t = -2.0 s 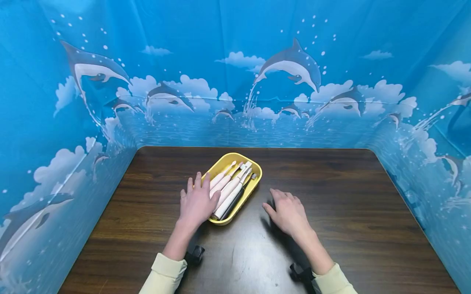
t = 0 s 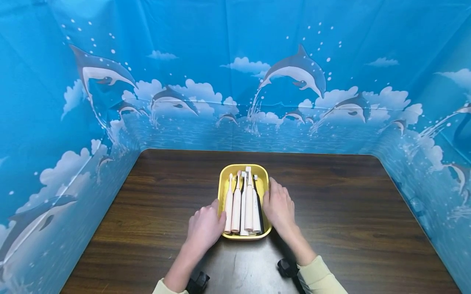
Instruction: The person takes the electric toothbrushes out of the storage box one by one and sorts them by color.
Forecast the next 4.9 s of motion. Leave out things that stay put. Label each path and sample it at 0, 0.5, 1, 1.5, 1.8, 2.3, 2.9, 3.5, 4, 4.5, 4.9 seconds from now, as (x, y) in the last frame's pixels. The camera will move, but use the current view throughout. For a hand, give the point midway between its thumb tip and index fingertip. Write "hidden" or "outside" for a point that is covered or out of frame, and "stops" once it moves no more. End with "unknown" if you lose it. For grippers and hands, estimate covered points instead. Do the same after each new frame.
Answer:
pink electric toothbrush: (249, 204) (249, 204) (249, 207) (251, 205) (251, 204) (249, 192) (278, 168) (286, 169) stops
right hand: (262, 185) (245, 184) (243, 197) (243, 206) (244, 205) (244, 194) (271, 176) (280, 173) (280, 174) (281, 173) (286, 170)

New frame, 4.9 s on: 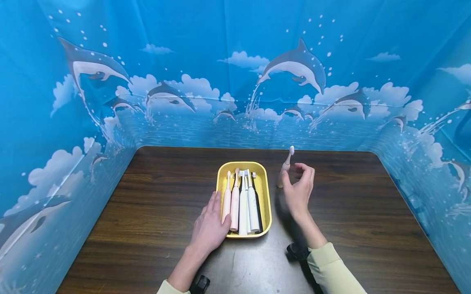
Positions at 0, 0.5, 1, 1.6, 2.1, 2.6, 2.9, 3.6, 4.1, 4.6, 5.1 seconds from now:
white electric toothbrush: (252, 203) (252, 203) (252, 203) (251, 205) (250, 205) (249, 204) (248, 202) (265, 186) (290, 182) (324, 181) (340, 175)
right hand: (285, 168) (255, 173) (245, 181) (241, 191) (241, 191) (240, 197) (240, 193) (258, 178) (285, 176) (322, 176) (337, 172)

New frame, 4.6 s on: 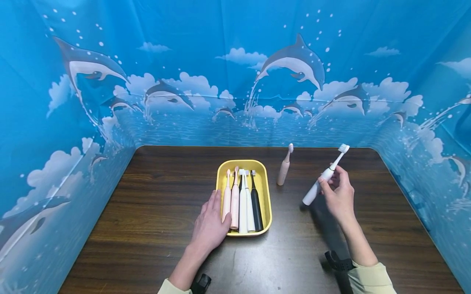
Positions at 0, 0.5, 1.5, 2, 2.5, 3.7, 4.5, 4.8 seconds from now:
white electric toothbrush: (324, 178) (340, 172) stops
right hand: (321, 173) (337, 169) (340, 168) (346, 163) (318, 167) (240, 182) (235, 183) (234, 188)

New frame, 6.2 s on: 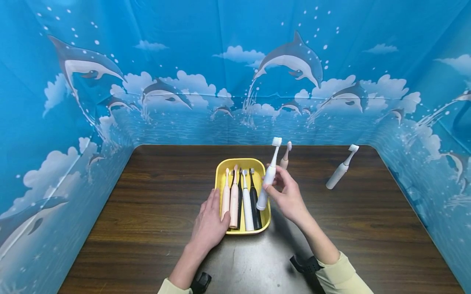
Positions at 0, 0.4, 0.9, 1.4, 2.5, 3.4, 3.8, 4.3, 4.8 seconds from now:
white electric toothbrush: (269, 177) (303, 175) (329, 176) (345, 176) stops
right hand: (261, 176) (294, 174) (320, 174) (338, 176) (343, 176) (352, 172) (343, 169) (267, 173) (240, 176)

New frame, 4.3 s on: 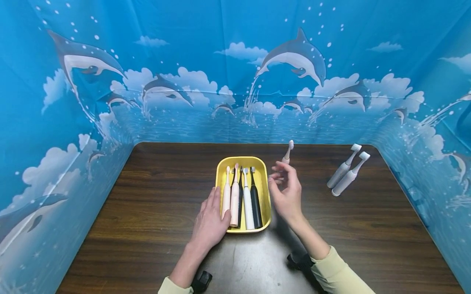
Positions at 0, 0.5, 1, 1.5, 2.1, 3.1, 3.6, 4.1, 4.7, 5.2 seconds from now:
pink electric toothbrush: (235, 197) (235, 197) (235, 197) (235, 197) (233, 198) (240, 195) (257, 183) (285, 169) (300, 166) (295, 169)
right hand: (269, 172) (241, 175) (235, 173) (232, 172) (228, 178) (232, 190) (249, 179) (276, 166) (294, 163) (289, 165)

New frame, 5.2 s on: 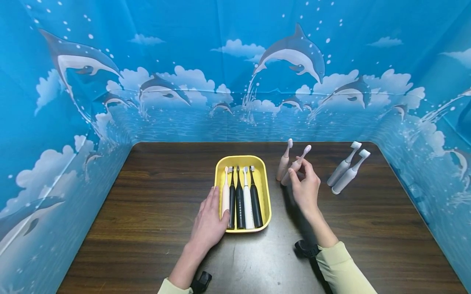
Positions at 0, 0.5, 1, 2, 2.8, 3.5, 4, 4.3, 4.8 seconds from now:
right hand: (288, 164) (284, 165) (282, 164) (291, 161) (243, 171) (223, 176) (221, 174) (221, 175) (217, 180)

